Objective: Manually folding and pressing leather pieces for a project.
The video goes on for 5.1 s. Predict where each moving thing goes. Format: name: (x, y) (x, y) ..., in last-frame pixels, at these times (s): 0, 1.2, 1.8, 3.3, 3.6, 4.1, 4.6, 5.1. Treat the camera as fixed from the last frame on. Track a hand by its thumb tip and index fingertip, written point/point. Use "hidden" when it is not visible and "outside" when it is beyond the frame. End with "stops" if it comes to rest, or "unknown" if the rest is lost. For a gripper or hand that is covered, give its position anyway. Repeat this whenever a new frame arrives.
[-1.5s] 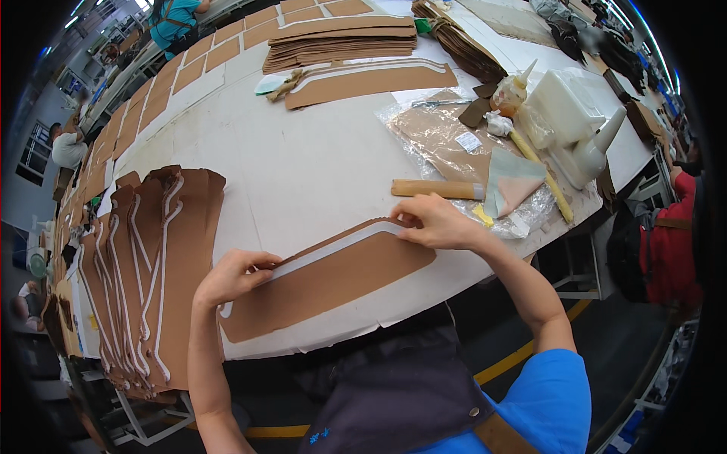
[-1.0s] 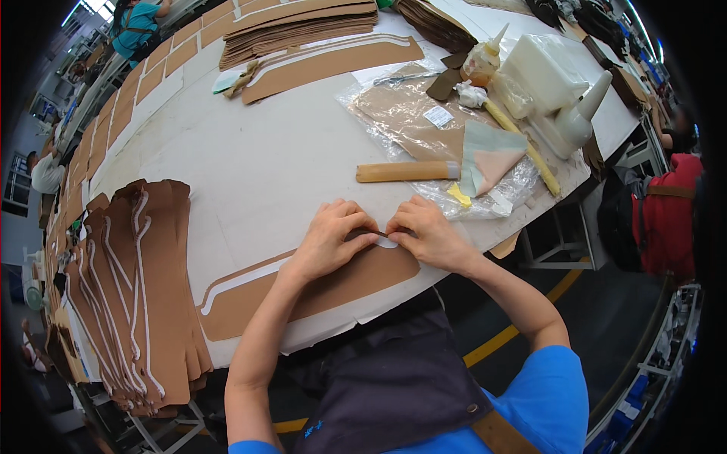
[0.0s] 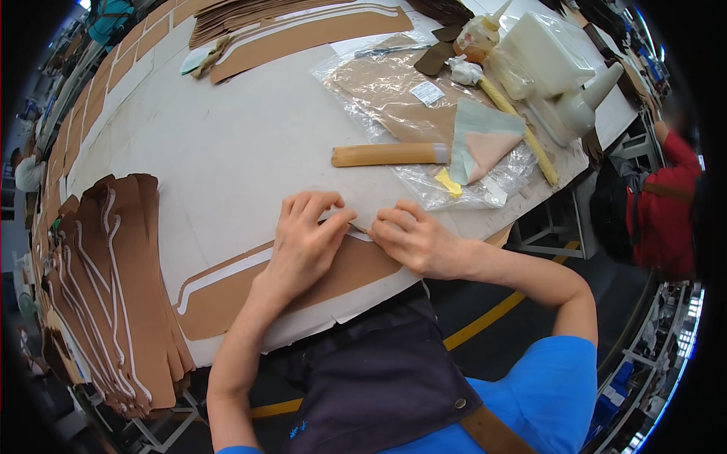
brown leather piece with white tape: (304, 286) (354, 261) (325, 276) (315, 279) (321, 276) (325, 273) (289, 267) (287, 269)
flat tan folding tool with gray band: (391, 154) (391, 154) (391, 154) (391, 154) (391, 154) (391, 154) (384, 176) (439, 220)
left hand: (343, 227)/(354, 212) (295, 305)/(289, 291) (262, 301)/(239, 289) (241, 299)/(227, 278) (243, 305)/(233, 282) (228, 292)/(217, 279) (169, 275)/(167, 268) (373, 267)/(369, 244)
right hand: (397, 246)/(376, 242) (474, 217)/(459, 208) (246, 264)/(248, 256) (265, 254)/(240, 280) (270, 255)/(247, 272) (263, 252)/(231, 251) (381, 192)/(359, 170) (420, 245)/(396, 233)

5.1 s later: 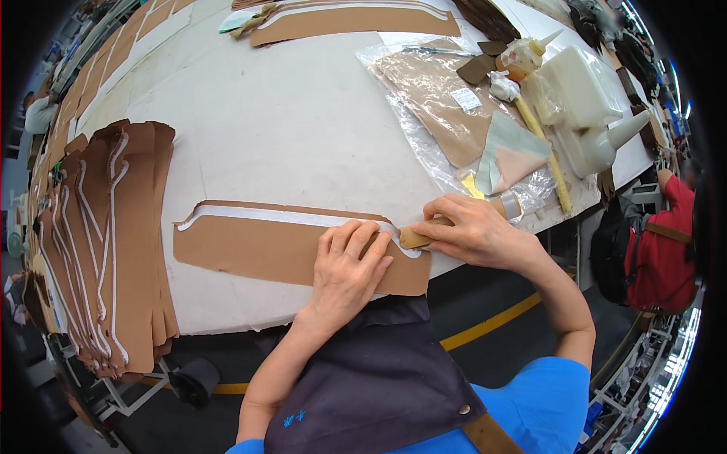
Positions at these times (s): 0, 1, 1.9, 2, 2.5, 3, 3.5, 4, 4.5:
brown leather piece with white tape: (298, 245) hidden (299, 254) (299, 254) (290, 254) (278, 252) (276, 257) (266, 257) (287, 280)
flat tan folding tool with gray band: (460, 222) (454, 224) (428, 192) (423, 189) (402, 180) (364, 172) (316, 162) (266, 154) (297, 175)
right hand: (436, 244)/(416, 227) (433, 261)/(418, 247) (416, 241)/(409, 234) (414, 240)/(408, 233) (398, 235)/(392, 230) (360, 224)/(357, 222) (316, 205)/(299, 209) (267, 192)/(253, 198) (298, 213)/(274, 219)

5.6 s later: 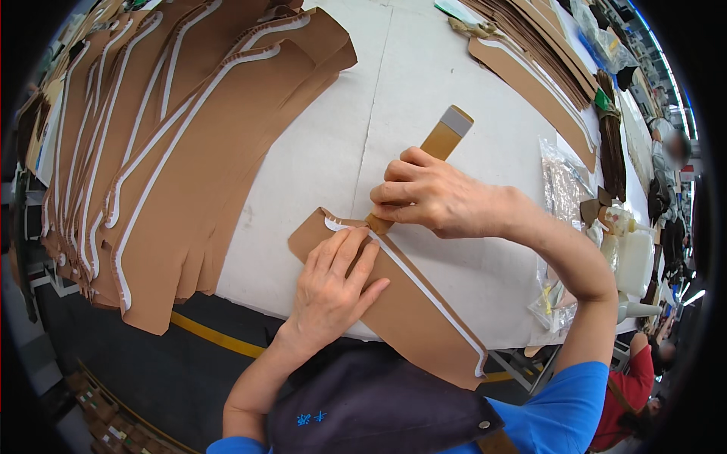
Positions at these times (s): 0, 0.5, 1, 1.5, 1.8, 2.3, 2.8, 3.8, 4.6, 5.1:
brown leather piece with white tape: (392, 297) (392, 295) (393, 303) (393, 301) (400, 310) (207, 134) (175, 145) stops
brown leather piece with white tape: (542, 95) (542, 95) (542, 95) (542, 95) (542, 95) (530, 97) (600, 60) (382, 232) (399, 245) (406, 258)
flat tan folding tool with gray band: (420, 170) (380, 159) (511, 240) (519, 248) (524, 256) (517, 261) (517, 261) (517, 261) (512, 276) (548, 252)
left hand: (380, 281)/(373, 244) (370, 276)/(368, 245) (360, 258)/(353, 229) (375, 295)/(391, 282) (371, 259)/(381, 231) (113, 212)/(118, 208) (265, 172)/(248, 124) (213, 244)/(205, 217) (454, 258)/(475, 239) (458, 258)/(462, 250)
right hand: (404, 215)/(390, 217) (372, 209)/(355, 213) (493, 239)/(493, 217) (500, 248)/(506, 226) (516, 232)/(522, 221) (470, 77)/(478, 72) (620, 98)/(605, 87) (454, 207)/(436, 187) (512, 285)/(515, 267) (474, 288)/(482, 275)

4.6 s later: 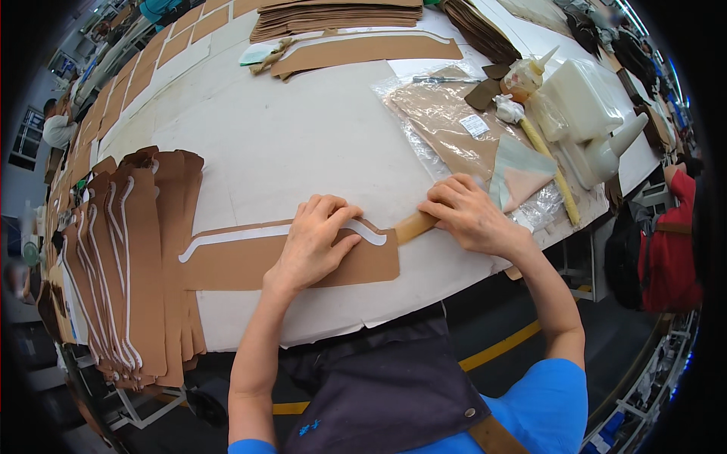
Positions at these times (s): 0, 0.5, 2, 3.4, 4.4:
brown leather piece with white tape: (284, 257) (291, 262) (303, 253) (322, 260) (334, 269)
flat tan folding tool with gray band: (437, 216) (455, 168) stops
left hand: (354, 238)/(360, 212) (358, 236)/(354, 228) (367, 260)/(381, 242) (275, 273)/(272, 262) (284, 267)/(260, 247)
right hand: (442, 224)/(424, 207) (391, 251)/(386, 236) (417, 245)/(403, 232) (373, 229)/(362, 216) (273, 229)/(270, 228)

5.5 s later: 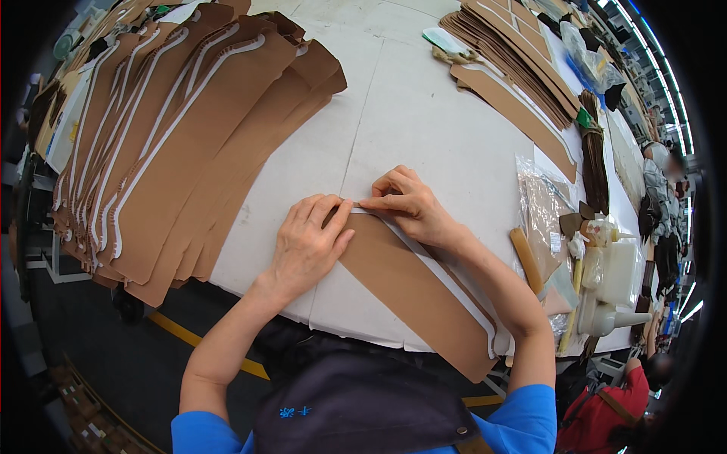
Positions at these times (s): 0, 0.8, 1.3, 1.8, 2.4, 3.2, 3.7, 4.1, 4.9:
brown leather piece with white tape: (415, 284) (405, 281) (376, 255) (378, 263) (378, 264) (374, 263) (369, 260) stops
flat tan folding tool with gray band: (528, 261) (524, 260) (509, 303) (499, 310) (497, 303) (493, 274) (480, 249) (466, 233) (413, 170)
left hand: (345, 233)/(349, 201) (317, 191)/(322, 186) (422, 292)/(437, 279) (430, 324)/(444, 304) (427, 328)/(445, 303) (424, 328)/(436, 296) (413, 314)/(419, 282) (401, 300)/(410, 268) (351, 245)/(351, 207)
right hand: (385, 215)/(360, 204) (505, 250)/(511, 230) (482, 313)/(483, 294) (470, 328)/(467, 308) (469, 324)/(465, 304) (468, 306)/(461, 293) (454, 288)/(449, 280) (441, 271)/(433, 263) (387, 202)/(377, 206)

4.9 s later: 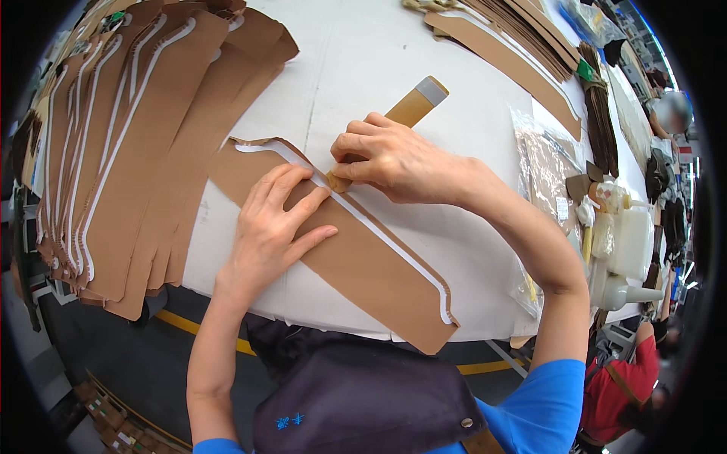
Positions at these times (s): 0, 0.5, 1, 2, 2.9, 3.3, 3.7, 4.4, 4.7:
brown leather piece with white tape: (343, 244) (350, 262) (368, 289) (364, 287) (364, 288) (370, 300) (320, 215) (158, 154) (158, 154)
brown leather piece with white tape: (513, 66) (513, 66) (513, 66) (513, 66) (513, 66) (513, 66) (514, 67) (596, 23) (345, 206)
flat tan folding tool with gray band: (387, 134) (366, 131) (403, 173) (356, 141) (521, 241) (535, 231) stops
left hand: (323, 228)/(316, 187) (324, 236)/(306, 187) (363, 281)/(342, 234) (360, 279)/(344, 237) (328, 247)/(324, 228) (348, 241)/(360, 211) (207, 189)/(205, 182) (182, 183)/(173, 152) (249, 145)/(291, 162)
right hand: (358, 175)/(347, 181) (342, 178)/(327, 178) (378, 217)/(360, 211) (348, 198)/(331, 202) (496, 231)/(499, 211) (508, 219)/(512, 200) (480, 76)/(485, 74) (586, 52)/(586, 34) (311, 268)/(311, 235)

